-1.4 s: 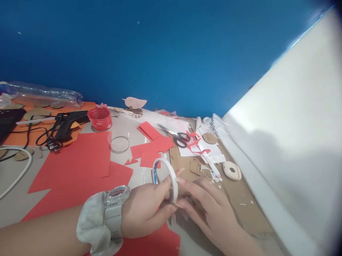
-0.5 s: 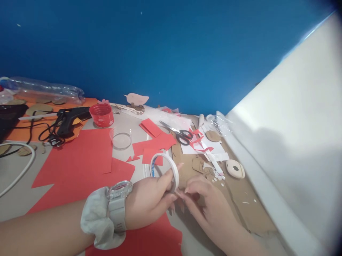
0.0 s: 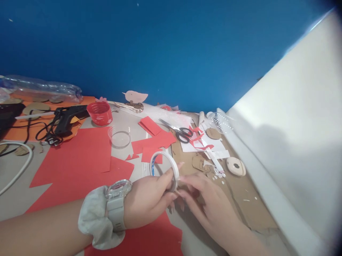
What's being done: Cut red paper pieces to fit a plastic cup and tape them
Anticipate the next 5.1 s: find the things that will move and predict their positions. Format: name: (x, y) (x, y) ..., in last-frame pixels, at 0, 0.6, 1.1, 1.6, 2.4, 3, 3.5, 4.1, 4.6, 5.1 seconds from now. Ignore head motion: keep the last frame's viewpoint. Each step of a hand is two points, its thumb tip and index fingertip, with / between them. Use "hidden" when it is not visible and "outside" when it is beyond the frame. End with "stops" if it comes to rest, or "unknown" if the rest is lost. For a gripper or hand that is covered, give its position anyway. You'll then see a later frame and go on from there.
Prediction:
white double-sided tape roll: (164, 171) (165, 171) (164, 170) (164, 169) (165, 170) (165, 166) (148, 175) (120, 190) (110, 166) (113, 168)
black-handled scissors: (178, 132) (178, 132) (178, 132) (178, 132) (178, 132) (178, 132) (178, 132) (178, 132) (174, 131) (195, 136)
left hand: (173, 194)/(182, 166) (174, 193)/(185, 169) (174, 191)/(184, 167) (174, 191)/(184, 168) (172, 192)/(183, 168) (174, 185)/(180, 180) unknown
right hand: (185, 191)/(180, 184) (184, 189)/(182, 187) (185, 187)/(180, 179) (184, 188)/(177, 178) (181, 189)/(181, 185) (203, 186)/(201, 187) (235, 155)/(230, 152) (200, 147)/(196, 139) (182, 137)/(185, 132) (197, 145)/(196, 138)

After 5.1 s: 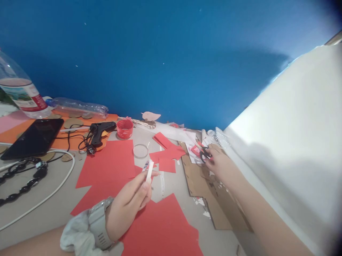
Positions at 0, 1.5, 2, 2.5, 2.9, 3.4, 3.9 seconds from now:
white double-sided tape roll: (149, 173) (151, 181) (152, 182) (152, 182) stops
black-handled scissors: (203, 150) (179, 194) (180, 191) (179, 195) (177, 195) (178, 194) (181, 193)
left hand: (149, 179)/(157, 174) (159, 197)/(163, 197) (159, 195)/(166, 186) (159, 196)/(166, 193) (157, 196)/(161, 202) (158, 192)/(166, 188) (159, 191)/(167, 187)
right hand: (205, 158)/(203, 152) (193, 202)/(187, 192) (194, 199)/(187, 186) (190, 201)/(189, 194) (189, 199)/(188, 194) (187, 198)/(191, 196) (192, 194)/(193, 193)

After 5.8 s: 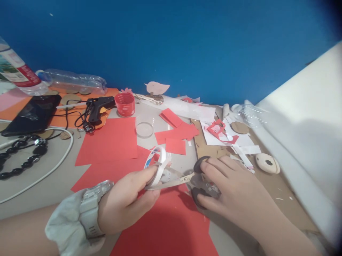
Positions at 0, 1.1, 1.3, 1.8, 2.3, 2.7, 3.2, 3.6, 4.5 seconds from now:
white double-sided tape roll: (155, 165) (154, 169) (156, 172) (150, 170) (154, 171) (161, 170) (162, 167) (161, 167) (159, 169)
black-handled scissors: (190, 178) (205, 181) (196, 182) (189, 185) (185, 184) (184, 181) (183, 180) (183, 182) (184, 186)
short strip of white tape: hidden hidden (172, 180) (165, 173) (167, 162) (169, 157) (169, 155) (169, 155) (171, 160)
left hand: (161, 186)/(166, 191) (161, 188)/(170, 181) (163, 194)/(173, 191) (168, 185)/(160, 199) (168, 183)/(164, 190) (170, 174)/(164, 191) (167, 172)/(157, 192) (166, 172)/(156, 191) (164, 177)/(154, 192)
right hand: (203, 184)/(203, 177) (217, 185)/(215, 174) (209, 189)/(206, 177) (203, 189)/(200, 180) (202, 196)/(211, 201) (200, 190)/(209, 197) (195, 192)/(206, 198) (193, 193)/(207, 197) (200, 197)/(209, 205)

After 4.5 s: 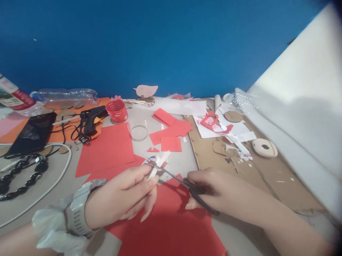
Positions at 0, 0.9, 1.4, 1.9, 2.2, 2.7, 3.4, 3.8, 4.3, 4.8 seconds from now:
black-handled scissors: (182, 182) (179, 179) (178, 181) (178, 182) (178, 183) (178, 180) stops
left hand: (158, 176)/(150, 192) (158, 173)/(150, 194) (157, 173)/(150, 200) (156, 173)/(147, 204) (157, 174)/(159, 188) (159, 174)/(158, 195) (158, 174)/(150, 197) (159, 176)/(157, 190) (158, 176)/(145, 213) (159, 175)/(154, 194)
right hand: (197, 191)/(206, 197) (194, 188)/(200, 190) (193, 193)/(199, 192) (195, 192)/(202, 195) (196, 194)/(206, 198) (193, 189)/(198, 188) (193, 186)/(200, 186) (194, 188)/(198, 187) (195, 187)/(197, 187) (194, 186)/(200, 188)

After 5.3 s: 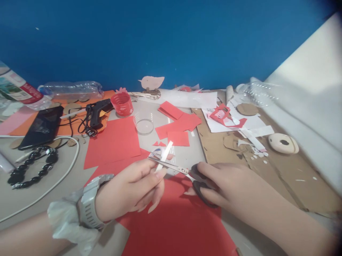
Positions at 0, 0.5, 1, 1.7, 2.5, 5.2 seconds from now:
white double-sided tape roll: (158, 163) (157, 162) (158, 163) (157, 165) hidden (130, 158)
black-handled scissors: (185, 171) (185, 172) (187, 174) (192, 179) (193, 174) (202, 127)
left hand: (167, 169)/(169, 181) (165, 168)/(174, 164) (167, 169)/(173, 163) (167, 173)/(171, 184) unknown
right hand: (199, 182)/(206, 182) (198, 183)/(206, 184) (202, 183)/(208, 186) (205, 186)/(214, 193) (209, 187)/(224, 192) (202, 137)/(192, 137)

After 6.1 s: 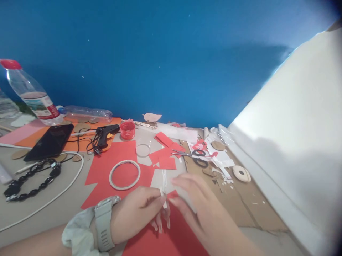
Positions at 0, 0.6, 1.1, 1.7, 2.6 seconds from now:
small red paper rectangle: (167, 163) (167, 163) (167, 166) (171, 183) (171, 184)
short strip of white tape: (164, 198) (180, 181) (168, 163) (164, 174) (163, 177)
left hand: (167, 197)/(168, 215) (169, 192)/(184, 206) (193, 216)/(179, 175) (176, 214)/(183, 193) (174, 210)/(187, 195)
right hand: (177, 195)/(169, 182) (188, 168)/(191, 174) (166, 158)/(171, 160) (166, 166)/(170, 170) (164, 171)/(167, 174)

